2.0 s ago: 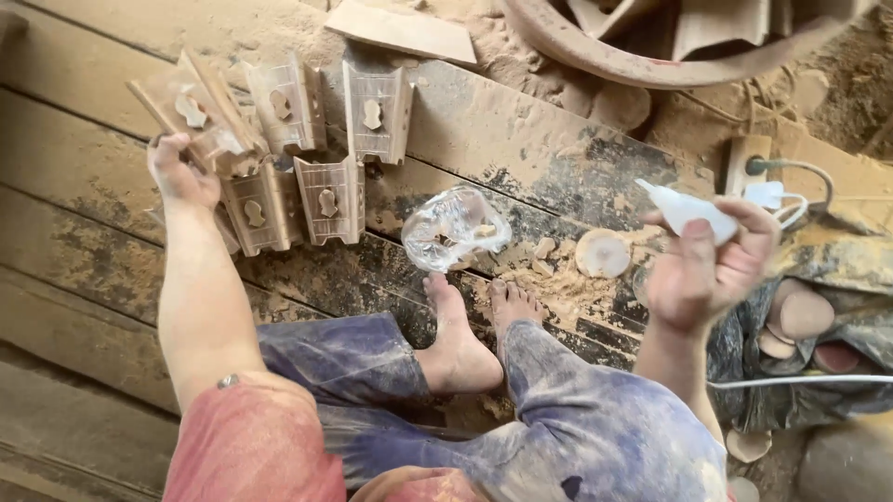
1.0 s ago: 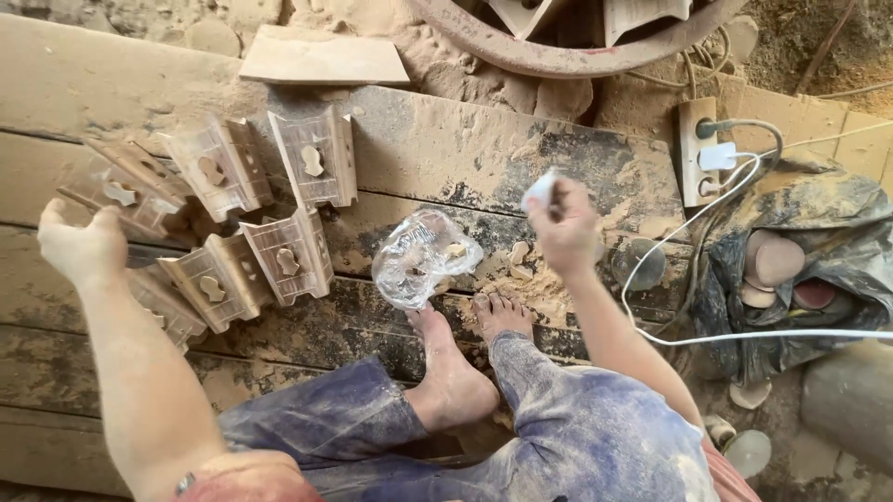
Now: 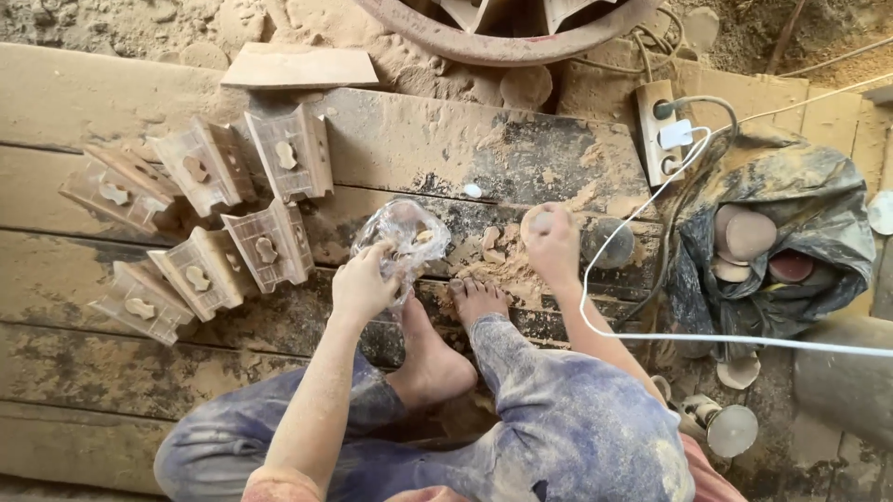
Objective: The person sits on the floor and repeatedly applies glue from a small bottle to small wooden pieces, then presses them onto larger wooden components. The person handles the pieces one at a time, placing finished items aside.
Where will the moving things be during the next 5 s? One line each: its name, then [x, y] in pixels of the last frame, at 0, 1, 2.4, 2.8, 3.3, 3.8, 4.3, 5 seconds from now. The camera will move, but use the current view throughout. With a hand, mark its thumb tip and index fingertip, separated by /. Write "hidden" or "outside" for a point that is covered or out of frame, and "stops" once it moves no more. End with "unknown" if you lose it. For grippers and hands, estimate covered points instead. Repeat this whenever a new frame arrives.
clear plastic bag of wooden pieces: [405, 241] [400, 238] [402, 259] [402, 259] [402, 259] [402, 259] [402, 259] [393, 242]
small pale wooden ornament: hidden hidden [472, 240] [472, 255] [491, 253] [489, 247] [488, 234] [488, 234]
left hand: [404, 274]/[392, 248] [433, 257]/[428, 247] [477, 243]/[461, 231] [493, 263]/[481, 239] [495, 264]/[490, 240] [488, 260]/[477, 239] [406, 270]/[418, 258] [406, 267]/[395, 229]
right hand: [450, 287]/[461, 286] [468, 264]/[469, 244] [477, 247]/[476, 241] [487, 254]/[486, 247] [495, 246]/[493, 242] [495, 254]/[505, 237] [505, 243]/[511, 232] [493, 253]/[499, 231]

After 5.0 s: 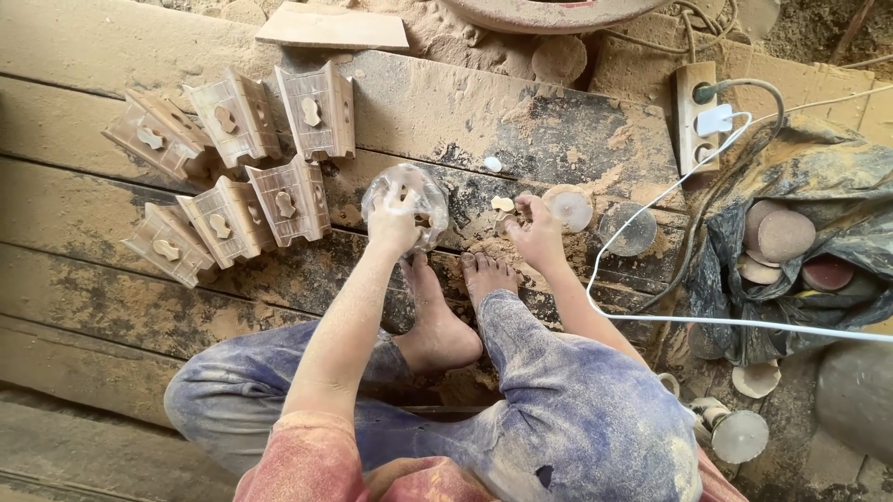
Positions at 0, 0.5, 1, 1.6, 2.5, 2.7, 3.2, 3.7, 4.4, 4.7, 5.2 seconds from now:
small brown wooden ornament: hidden hidden hidden hidden hidden hidden hidden [470, 235] [485, 237] [483, 223] [483, 225]
small brown wooden ornament: hidden hidden hidden hidden hidden hidden hidden hidden [469, 237] [453, 230] [456, 221]
left hand: [421, 234]/[414, 194] [412, 231]/[413, 216] [408, 206]/[397, 204] [468, 242]/[468, 231] [410, 199]/[405, 195] [416, 203]/[409, 195] [411, 222]/[405, 208] [476, 252]/[467, 224] [479, 253]/[469, 221] [457, 236]/[457, 215] [468, 236]/[465, 201]
right hand: [509, 225]/[517, 204] [515, 225]/[521, 206] [497, 227]/[503, 216] [491, 269]/[483, 253] [507, 232]/[513, 218] [499, 233]/[506, 217] [500, 229]/[507, 216] [473, 246]/[470, 219] [487, 237]/[480, 219] [496, 220]/[499, 212] [491, 229]/[498, 217]

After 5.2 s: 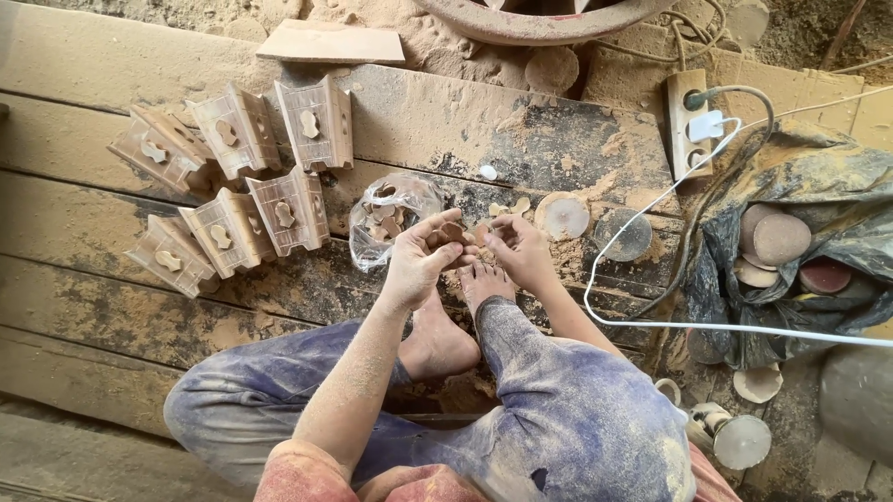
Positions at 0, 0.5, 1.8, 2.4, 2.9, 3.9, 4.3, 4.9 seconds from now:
carved wooden holder: hidden hidden [540, 115] [528, 182] [517, 189] [501, 198] stops
small brown wooden ornament: [479, 234] [521, 218] [633, 157] [577, 166] [528, 198] [508, 211] [503, 211] [501, 213]
left hand: [463, 246]/[459, 211] [510, 201]/[514, 194] [499, 44]/[486, 73] [490, 168]/[476, 125] [527, 218]/[462, 138] [485, 202]/[455, 148] [502, 220]/[456, 150] [496, 216]/[450, 152]
right hand: [487, 238]/[493, 226] [537, 204]/[533, 203] [630, 164]/[633, 167] [573, 172]/[574, 181] [543, 195]/[551, 198] [508, 231]/[521, 216] [506, 232]/[520, 219] [516, 231]/[525, 217]

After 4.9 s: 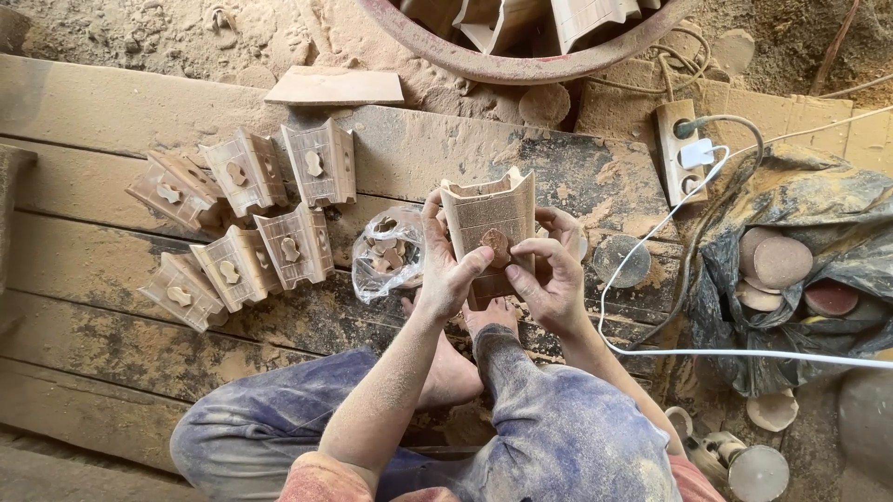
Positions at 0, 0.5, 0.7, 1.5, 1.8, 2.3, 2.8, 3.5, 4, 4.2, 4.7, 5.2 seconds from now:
small white glue bottle: hidden hidden hidden hidden hidden hidden hidden [491, 206] [534, 202] [568, 216] [558, 234] [550, 242]
carved wooden holder: [491, 234] [492, 235] [492, 235] [492, 236] [494, 236] [497, 238] [449, 223] [441, 219] [455, 227] [466, 231] [477, 228] [481, 229]
small brown wooden ornament: [494, 247] [495, 246] [495, 246] [494, 248] [496, 249] [499, 251] [450, 229] [441, 220] [456, 233] [468, 237] [480, 238] [484, 238]
left hand: [489, 250]/[444, 189] [490, 252]/[445, 190] [490, 251]/[446, 190] [493, 254]/[449, 188] [496, 255]/[452, 189] [495, 259]/[455, 187] [466, 231]/[404, 171] [453, 221]/[396, 173] [464, 237]/[406, 179] [474, 241]/[421, 184] [485, 244]/[422, 184] [489, 244]/[431, 182]
right hand: [509, 265]/[517, 251] [510, 262]/[518, 254] [510, 261]/[516, 255] [507, 263]/[515, 256] [509, 261]/[517, 256] [510, 264]/[519, 257] [555, 238]/[574, 216] [492, 218]/[489, 203] [528, 212]/[534, 196] [574, 228]/[572, 205] [578, 236]/[575, 217] [557, 238]/[566, 225]

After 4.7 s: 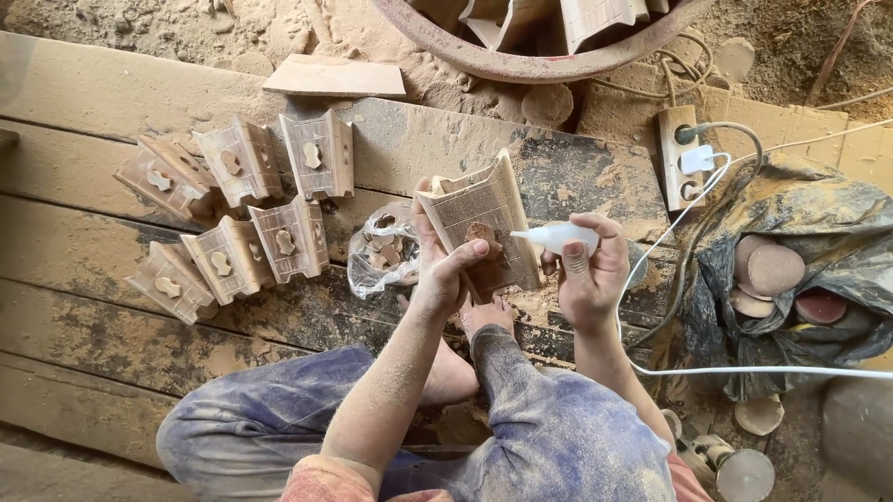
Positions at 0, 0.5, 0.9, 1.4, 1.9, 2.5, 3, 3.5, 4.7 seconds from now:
small white glue bottle: [561, 237] [553, 246] [551, 249] [551, 251] [558, 253] [563, 253] [561, 252] [566, 246] [544, 251]
carved wooden holder: [479, 229] [483, 230] [485, 232] [487, 232] [490, 232] [497, 232] [497, 229] [498, 226] [502, 214]
small brown wooden ornament: [481, 238] [486, 239] [488, 240] [489, 240] [491, 240] [494, 237] [495, 232] [501, 228] [511, 210]
left hand: [487, 245]/[424, 182] [491, 245]/[433, 180] [491, 246]/[437, 186] [492, 248]/[440, 187] [492, 247]/[445, 184] [489, 242]/[456, 202] [492, 234]/[463, 218] [475, 231]/[453, 210] [493, 219]/[446, 212]
right hand: [581, 240]/[578, 221] [561, 242]/[570, 228] [554, 243]/[567, 233] [553, 246]/[570, 236] [564, 248]/[588, 236] [561, 252]/[592, 238] [568, 245]/[592, 237] [575, 243]/[598, 235] [531, 257]/[556, 252]

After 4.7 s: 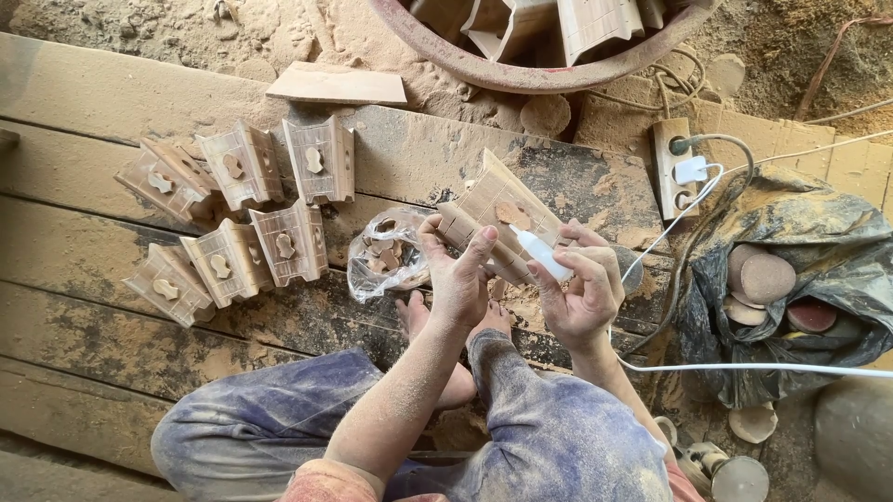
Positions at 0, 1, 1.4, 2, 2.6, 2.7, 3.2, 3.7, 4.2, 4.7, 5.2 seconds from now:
small white glue bottle: [544, 255] [549, 256] [543, 258] [598, 228] [555, 213] [551, 215] [496, 199] [494, 202] [494, 202] [494, 202] hidden
carved wooden holder: [502, 220] [501, 221] [500, 220] [363, 222] [158, 203] [161, 200] [169, 188] stops
carved wooden holder: hidden hidden hidden hidden hidden hidden hidden hidden outside outside [486, 190]
small brown wooden ornament: [511, 216] [511, 217] [510, 216] [366, 223] [155, 206] [157, 202] [161, 190] stops
small brown wooden ornament: hidden hidden hidden hidden hidden hidden hidden hidden hidden [520, 258] [556, 171]
left hand: [494, 224]/[448, 217] [491, 225]/[448, 219] [492, 224]/[449, 219] [354, 224]/[305, 206] [133, 207]/[149, 192] [135, 204]/[150, 195] [136, 194]/[145, 196] [111, 202]/[73, 207] [520, 27]/outside outside [428, 174]/[407, 154]
right hand: [532, 262]/[556, 256] [540, 264]/[567, 261] [532, 265]/[559, 262] [604, 227]/[611, 228] [543, 224]/[556, 203] [538, 224]/[541, 207] [491, 204]/[493, 192] [515, 240]/[513, 230] [498, 284]/[505, 284] [523, 253]/[523, 245] [554, 181]/[558, 173]

